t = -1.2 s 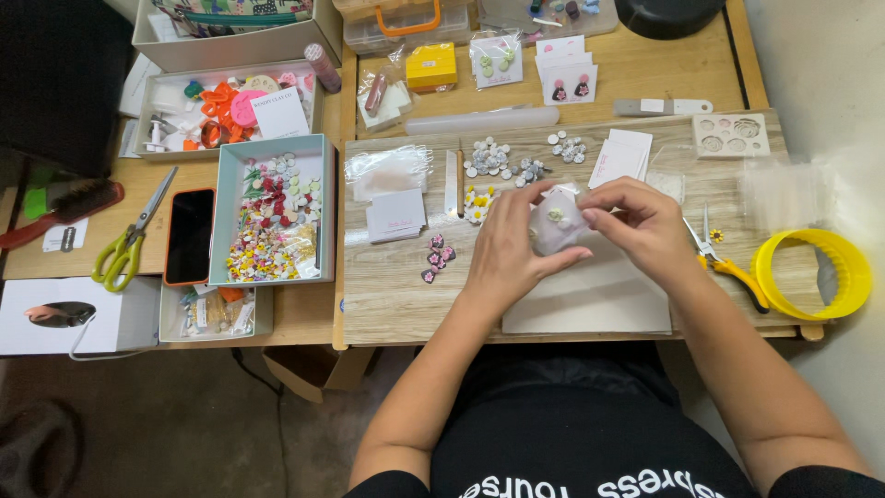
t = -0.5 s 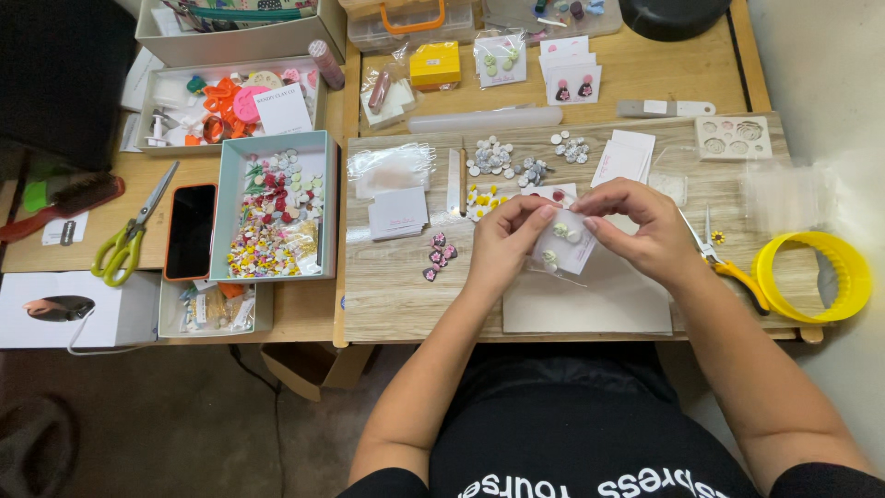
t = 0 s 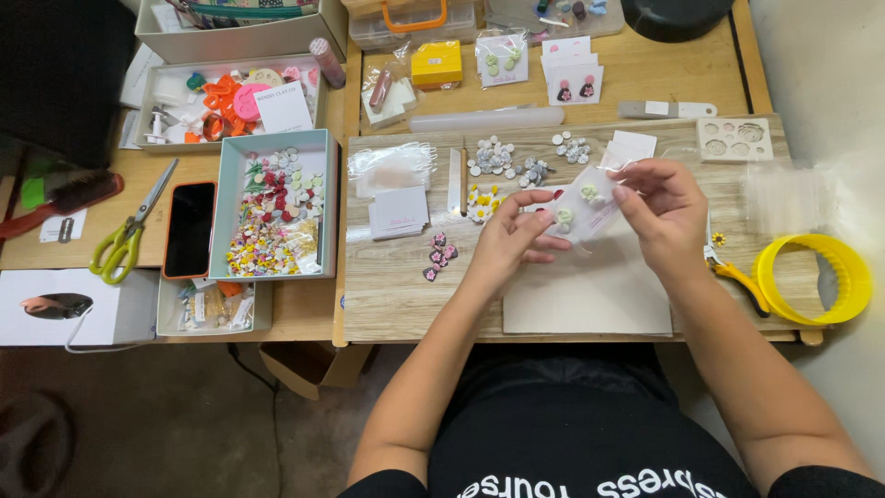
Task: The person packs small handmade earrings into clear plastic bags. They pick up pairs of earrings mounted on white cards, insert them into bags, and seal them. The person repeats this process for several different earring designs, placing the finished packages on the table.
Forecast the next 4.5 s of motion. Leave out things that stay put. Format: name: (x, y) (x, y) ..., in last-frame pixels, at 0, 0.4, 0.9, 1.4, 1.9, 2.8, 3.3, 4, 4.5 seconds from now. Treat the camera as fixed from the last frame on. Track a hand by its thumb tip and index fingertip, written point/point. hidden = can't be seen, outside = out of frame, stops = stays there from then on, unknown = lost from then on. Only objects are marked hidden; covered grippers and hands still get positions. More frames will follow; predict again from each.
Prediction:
clear bag with green earrings on a white card: (581, 209) (556, 219) (545, 226) (547, 231) (553, 233) (564, 237) (568, 241) (572, 238) (578, 242)
left hand: (550, 214)/(551, 197) (521, 192)/(515, 184) (512, 189)/(504, 188) (514, 192)/(504, 216) (518, 187)/(522, 206) (558, 216)/(561, 197) (551, 210)/(553, 201) stops
right hand: (615, 187)/(626, 167) (620, 215)/(605, 208) (574, 233)/(579, 231) (579, 234)/(579, 231) (585, 229)/(599, 212) (588, 218)/(585, 208) (584, 211)/(580, 202) (592, 210)/(591, 204) (597, 210)/(589, 196)

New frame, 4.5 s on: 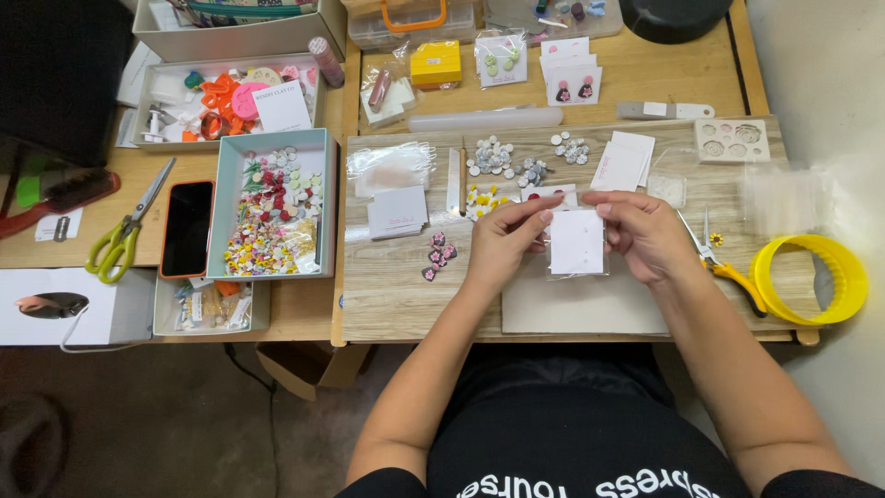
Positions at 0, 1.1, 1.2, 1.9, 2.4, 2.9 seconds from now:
clear bag with green earrings on a white card: (577, 242) (584, 244) (585, 244) (571, 240) (578, 215) (572, 205)
left hand: (550, 213)/(552, 198) (548, 214)/(559, 212) (548, 216)/(558, 215) (553, 217)/(544, 211) stops
right hand: (596, 209)/(588, 196) (606, 201)/(604, 202) (605, 202)/(602, 203) (582, 215)/(593, 207) (610, 202)/(626, 185) (582, 221)/(577, 217)

